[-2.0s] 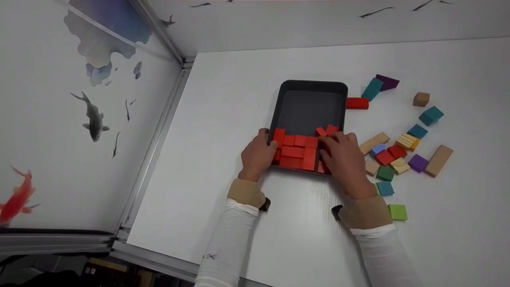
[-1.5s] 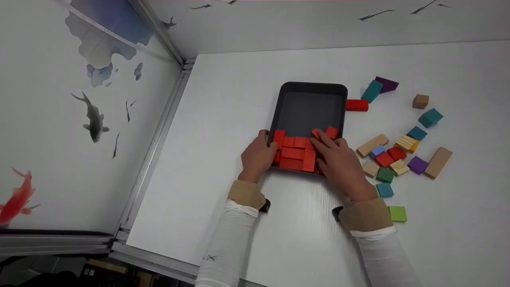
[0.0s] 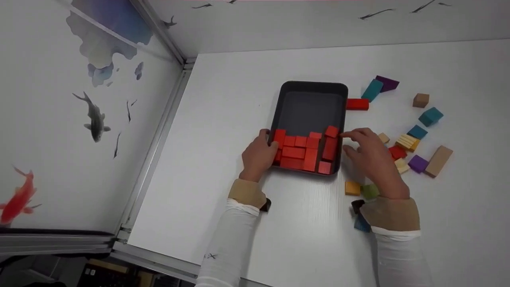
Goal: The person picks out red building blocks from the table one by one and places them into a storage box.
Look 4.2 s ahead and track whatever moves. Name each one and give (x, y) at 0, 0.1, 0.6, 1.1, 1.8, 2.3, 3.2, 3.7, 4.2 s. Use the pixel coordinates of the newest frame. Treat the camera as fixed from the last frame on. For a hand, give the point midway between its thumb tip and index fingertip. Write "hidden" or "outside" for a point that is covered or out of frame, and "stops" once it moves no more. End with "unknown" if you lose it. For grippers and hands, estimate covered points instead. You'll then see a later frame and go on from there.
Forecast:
red cube block: (397, 152) (397, 152) (397, 152) (397, 151) (394, 143) (370, 129) (329, 133) (325, 133) (318, 131)
right hand: (345, 144) (353, 142) (390, 148) (391, 153) (388, 142) (369, 128) (329, 133) (326, 135) (323, 140)

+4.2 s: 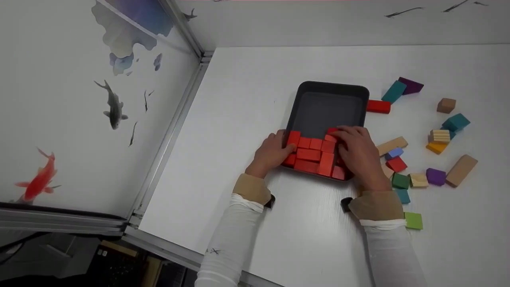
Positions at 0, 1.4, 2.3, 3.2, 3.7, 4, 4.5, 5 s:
red cube block: (397, 164) (397, 164) (397, 164) (394, 161) (385, 143) (364, 132) (352, 135) (350, 133)
right hand: (338, 141) (352, 140) (401, 159) (386, 163) (384, 142) (366, 135) (355, 141) (353, 141)

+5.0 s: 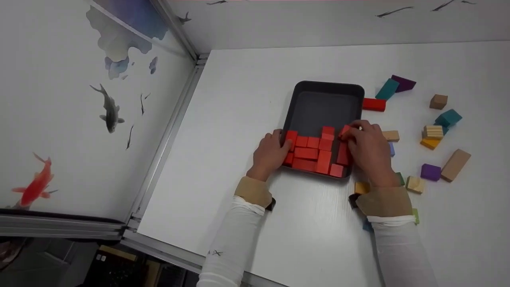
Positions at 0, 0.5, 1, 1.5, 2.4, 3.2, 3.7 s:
red cube block: (346, 131) (348, 123) (348, 119) (347, 119) (342, 124) (317, 131) (317, 131)
right hand: (349, 139) (346, 136) (343, 135) (340, 135) (337, 138) (341, 138) unknown

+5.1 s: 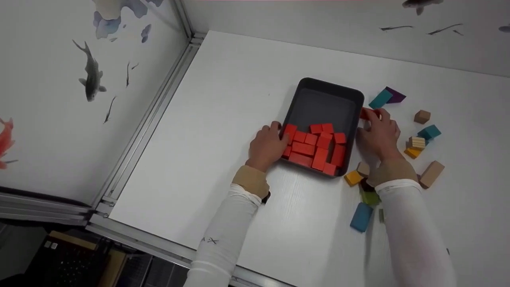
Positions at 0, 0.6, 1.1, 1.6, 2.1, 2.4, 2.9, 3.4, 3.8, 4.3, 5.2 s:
long red rectangular block: (369, 114) (362, 126) (360, 132) (365, 125) (353, 124) (347, 122) (345, 122) (341, 130) (340, 133) (339, 131) (336, 124)
right hand: (364, 120) (363, 125) (363, 135) (370, 128) (357, 127) (350, 125) (349, 124) (345, 133) stops

